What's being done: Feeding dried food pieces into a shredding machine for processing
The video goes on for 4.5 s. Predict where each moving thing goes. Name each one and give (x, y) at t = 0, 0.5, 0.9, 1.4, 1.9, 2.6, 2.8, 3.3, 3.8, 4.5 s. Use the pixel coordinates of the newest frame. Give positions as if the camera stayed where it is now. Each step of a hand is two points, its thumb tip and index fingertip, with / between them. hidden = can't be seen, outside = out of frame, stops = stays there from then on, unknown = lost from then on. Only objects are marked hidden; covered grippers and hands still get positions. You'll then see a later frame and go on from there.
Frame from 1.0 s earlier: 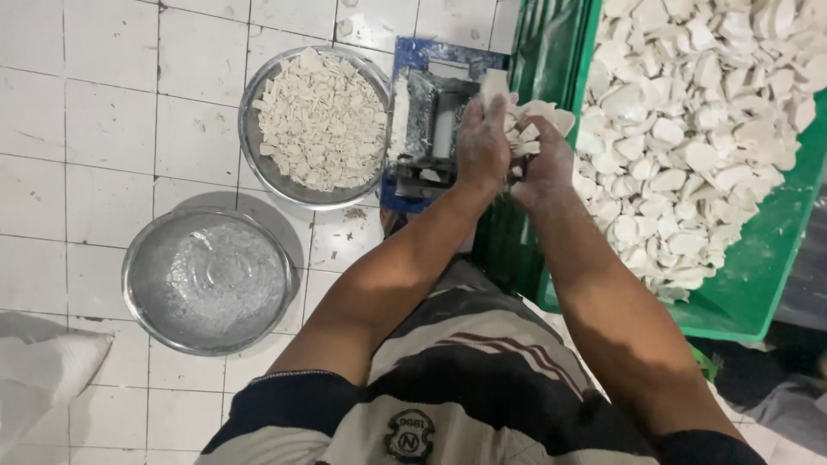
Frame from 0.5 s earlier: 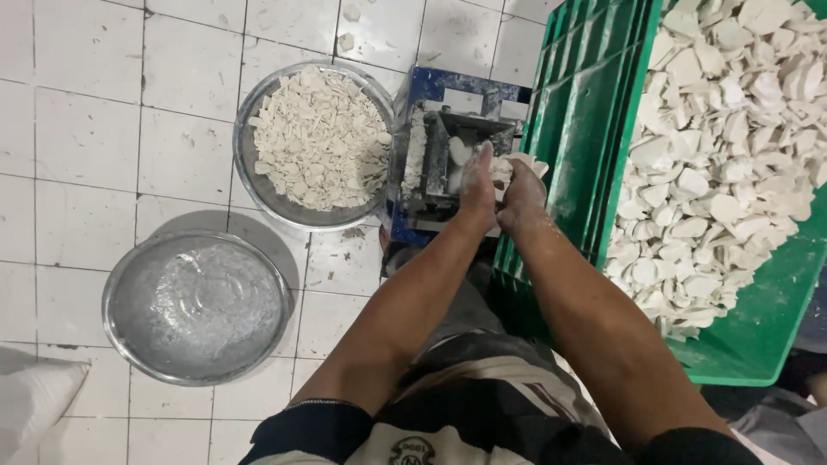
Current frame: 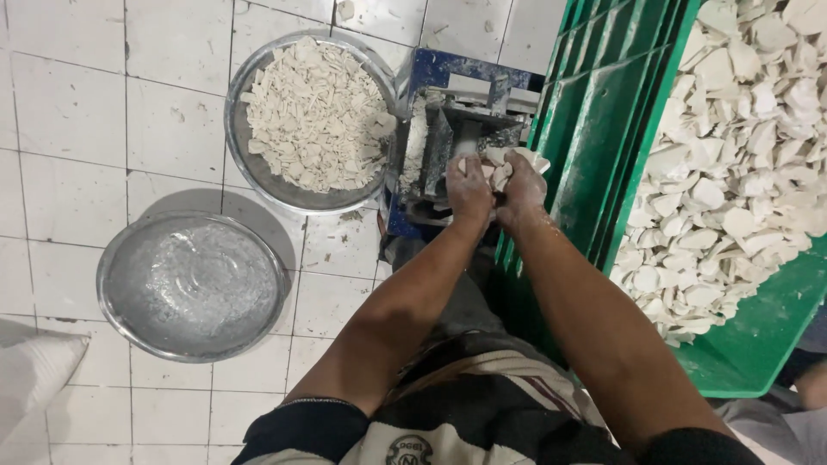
handful of white dried food slices: (499, 165) (492, 167) (482, 169) (478, 177) (480, 176) (470, 174) (473, 183) (471, 179) (467, 169) (464, 169)
left hand: (476, 158)/(467, 153) (473, 150)/(458, 149) (484, 167)/(454, 156) (458, 158)/(430, 178) (472, 162)/(460, 151) (458, 151)/(445, 153) (462, 158)/(445, 157) (457, 164)/(455, 171) (460, 162)/(447, 160) (445, 157)/(438, 153)
right hand: (513, 150)/(509, 162) (501, 150)/(503, 156) (510, 145)/(498, 161) (491, 166)/(502, 165) (489, 165)/(499, 165) (473, 173)/(475, 170) (472, 167)/(474, 169) (473, 171)/(478, 164) (467, 175)/(477, 165) (474, 166)/(485, 151)

